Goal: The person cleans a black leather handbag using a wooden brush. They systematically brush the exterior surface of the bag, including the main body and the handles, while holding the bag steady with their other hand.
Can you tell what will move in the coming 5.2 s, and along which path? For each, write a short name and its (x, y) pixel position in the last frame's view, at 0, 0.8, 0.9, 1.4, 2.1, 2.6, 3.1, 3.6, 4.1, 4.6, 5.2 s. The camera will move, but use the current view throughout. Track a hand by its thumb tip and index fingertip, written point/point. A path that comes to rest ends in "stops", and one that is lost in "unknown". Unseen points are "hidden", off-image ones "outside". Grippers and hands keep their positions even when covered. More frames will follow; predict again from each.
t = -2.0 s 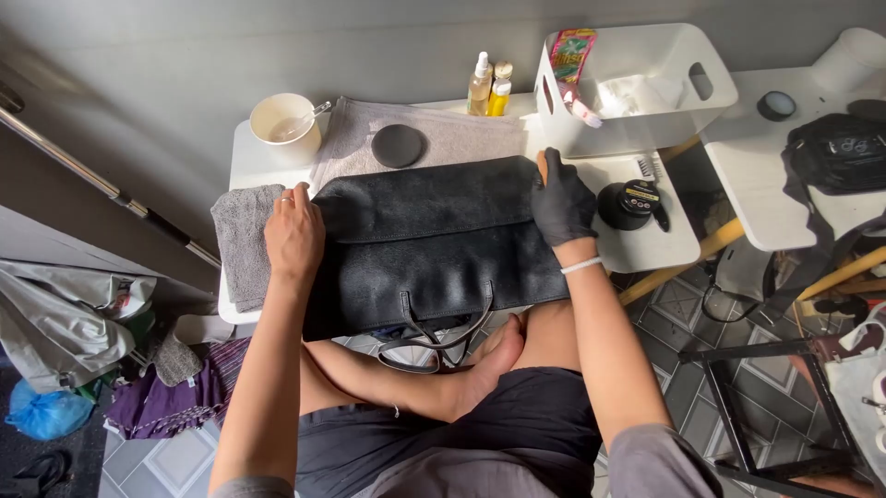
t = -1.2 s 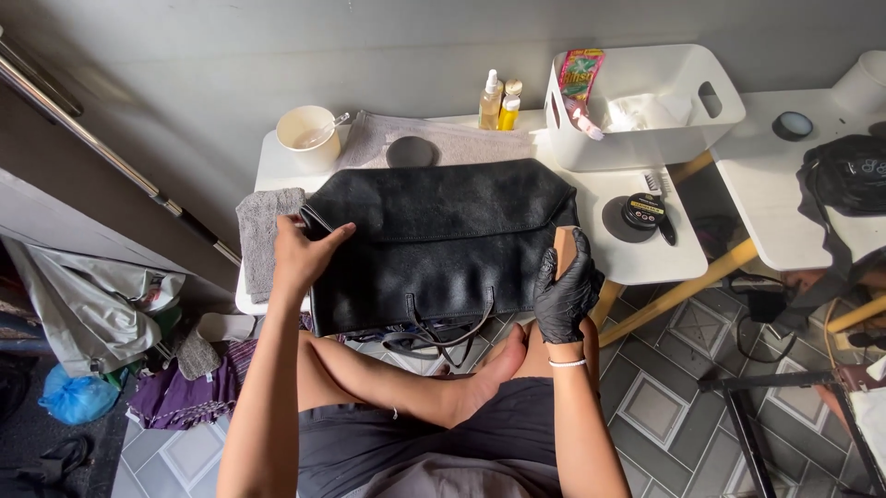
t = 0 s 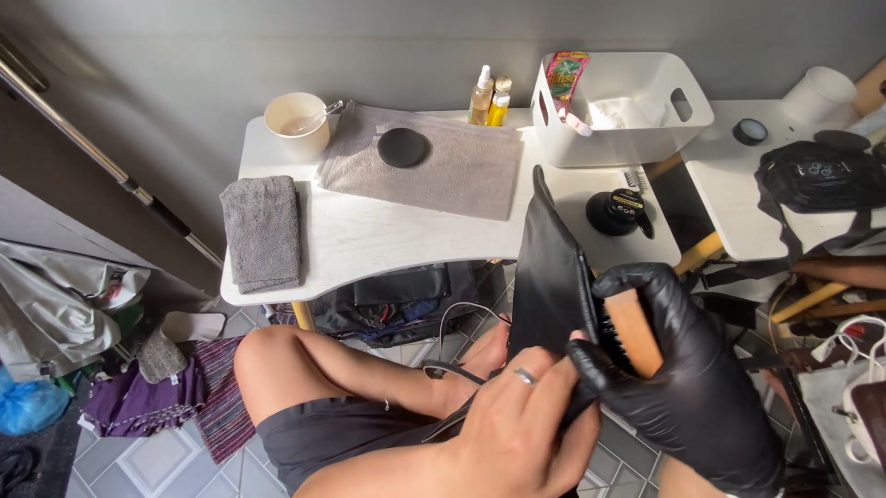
black leather handbag: (554, 304) (664, 362) (651, 362) (459, 255) (420, 235) (426, 230) stops
wooden brush: (631, 332) (866, 229) (845, 226) (633, 163) (474, 171) (395, 186) (318, 199) (322, 179) (342, 167) (338, 178) (321, 199)
left hand: (589, 402)/(588, 353) (440, 236)/(440, 236) (437, 239)/(448, 251) (305, 208)/(301, 228) (321, 179)/(310, 184) (300, 200)/(301, 203) (290, 202)/(296, 203) (289, 202)/(294, 206) (287, 200)/(291, 205) (281, 193)/(288, 195) (280, 196)/(277, 190)
right hand: (587, 348)/(603, 295) (779, 270)/(795, 207) (777, 252)/(789, 195) (598, 154)/(607, 130) (462, 182)/(474, 155) (398, 197)/(394, 170) (328, 209)/(312, 180) (328, 196)/(320, 161) (345, 180)/(340, 147) (338, 186)/(336, 158) (324, 211)/(317, 183)

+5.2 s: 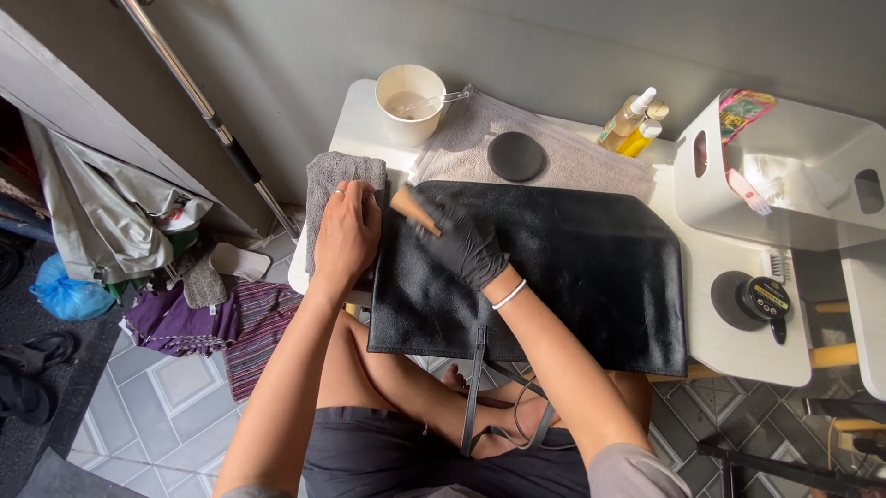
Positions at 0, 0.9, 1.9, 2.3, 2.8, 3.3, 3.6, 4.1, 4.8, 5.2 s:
wooden brush: (414, 212) (402, 211) (406, 212) (409, 215) (405, 219) (421, 213) (444, 200) (435, 198) (463, 200) (461, 206)
right hand: (414, 226)/(415, 193) (405, 232)/(400, 194) (409, 226)/(404, 194) (412, 233)/(409, 200) (408, 239)/(405, 206) (415, 232)/(417, 204) (437, 208)/(442, 180) (429, 215)/(432, 185) (455, 221)/(461, 180) (453, 225)/(460, 196)

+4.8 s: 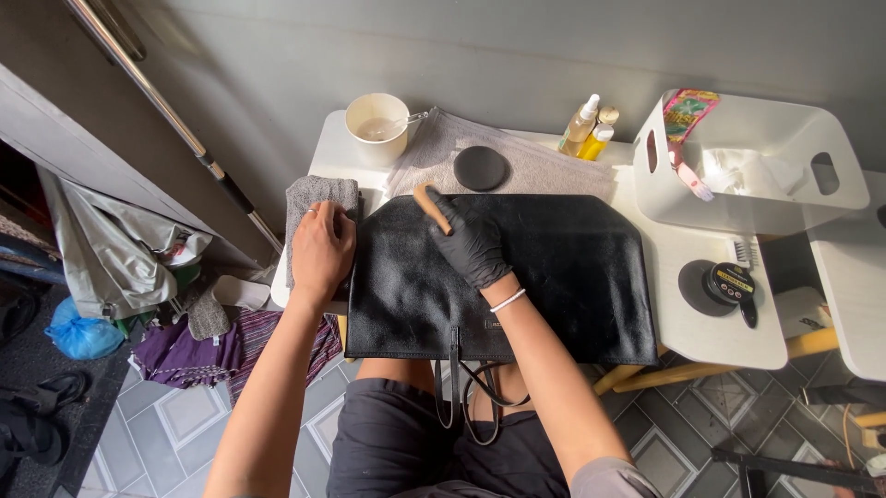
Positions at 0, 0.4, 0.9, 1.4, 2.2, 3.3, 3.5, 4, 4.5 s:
left hand: (343, 220)/(341, 218) (342, 220)/(339, 218) (344, 221)/(340, 217) (346, 218)/(340, 217) (355, 222)/(342, 213) (293, 179)/(287, 204) (293, 185)/(285, 206) (290, 186)/(284, 213) (284, 184)/(293, 184)
right hand: (426, 229)/(428, 191) (424, 233)/(429, 206) (434, 229)/(440, 197) (428, 236)/(421, 203) (440, 222)/(434, 188) (423, 234)/(421, 206) (427, 233)/(420, 205) (427, 237)/(422, 211) (432, 228)/(434, 196)

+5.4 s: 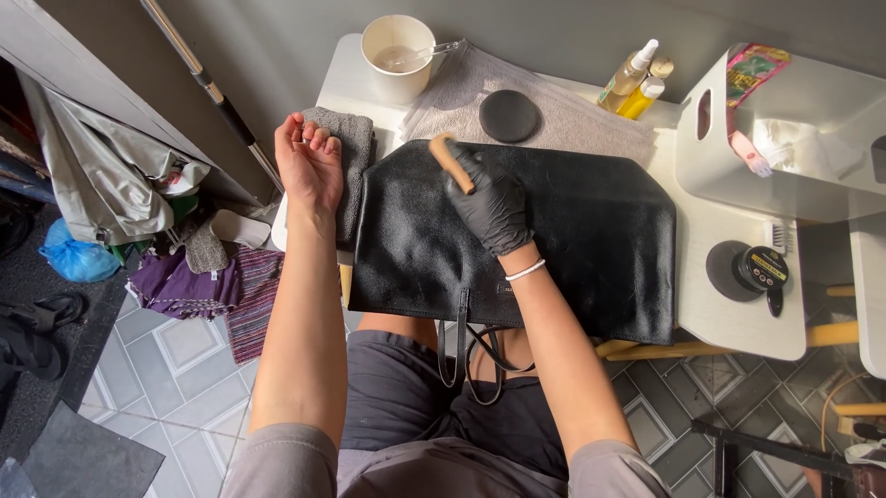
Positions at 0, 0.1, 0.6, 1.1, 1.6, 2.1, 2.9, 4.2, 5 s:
wooden brush: (451, 163) (439, 170) (461, 158) (451, 161) (435, 170) (454, 163) (443, 165) (501, 159) (560, 154)
left hand: (288, 114)/(297, 112) (287, 113)/(296, 111) (286, 115)/(296, 113) (308, 123)/(315, 123) (318, 129)/(323, 130) (322, 130)/(327, 131) (354, 133)/(355, 132) (390, 158)/(382, 152) (397, 161)/(389, 157)
right hand: (449, 176)/(447, 146) (441, 187)/(435, 155) (454, 166)/(458, 132) (444, 174)/(447, 143) (433, 188)/(432, 156) (447, 176)/(448, 146) (441, 186)/(438, 154) (495, 172)/(498, 140) (543, 162)/(559, 138)

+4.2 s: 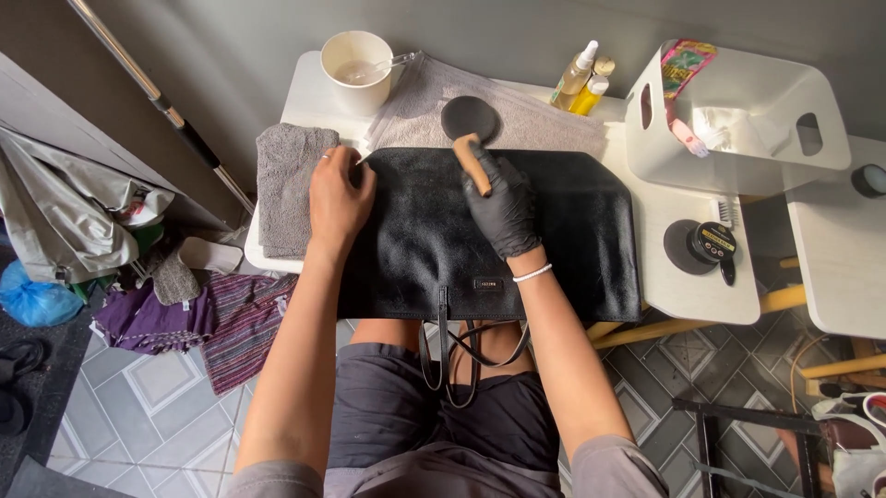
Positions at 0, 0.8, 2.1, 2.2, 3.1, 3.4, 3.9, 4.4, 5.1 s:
black leather handbag: (487, 235) (494, 241) (494, 242) (493, 242) (496, 245) (500, 246) (500, 241) (500, 248) (498, 248)
wooden brush: (472, 163) (527, 155) (506, 210) (553, 180) (535, 201) (527, 203) (543, 188) (546, 191) (549, 192)
right hand: (467, 176)/(468, 145) (511, 164)/(524, 141) (500, 223)/(503, 202) (544, 192)/(555, 181) (525, 214)/(534, 188) (516, 223)/(524, 195) (532, 206)/(543, 187) stops

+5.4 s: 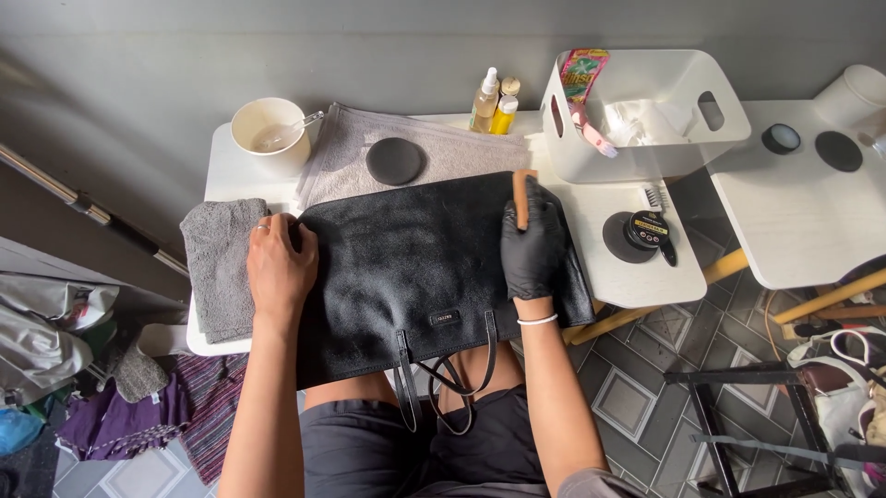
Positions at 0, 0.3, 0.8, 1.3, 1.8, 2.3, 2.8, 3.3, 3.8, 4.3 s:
wooden brush: (523, 198) (468, 223) (453, 234) (470, 238) (545, 237) (488, 270) (517, 259) (472, 281) (511, 255) (463, 278)
right hand: (512, 200)/(526, 175) (463, 235)/(462, 213) (452, 250)/(447, 229) (461, 256)/(462, 228) (542, 245)/(544, 226) (479, 294)/(487, 261) (508, 276)/(522, 238) (467, 302)/(472, 270) (495, 270)/(509, 235) (452, 297)/(455, 266)

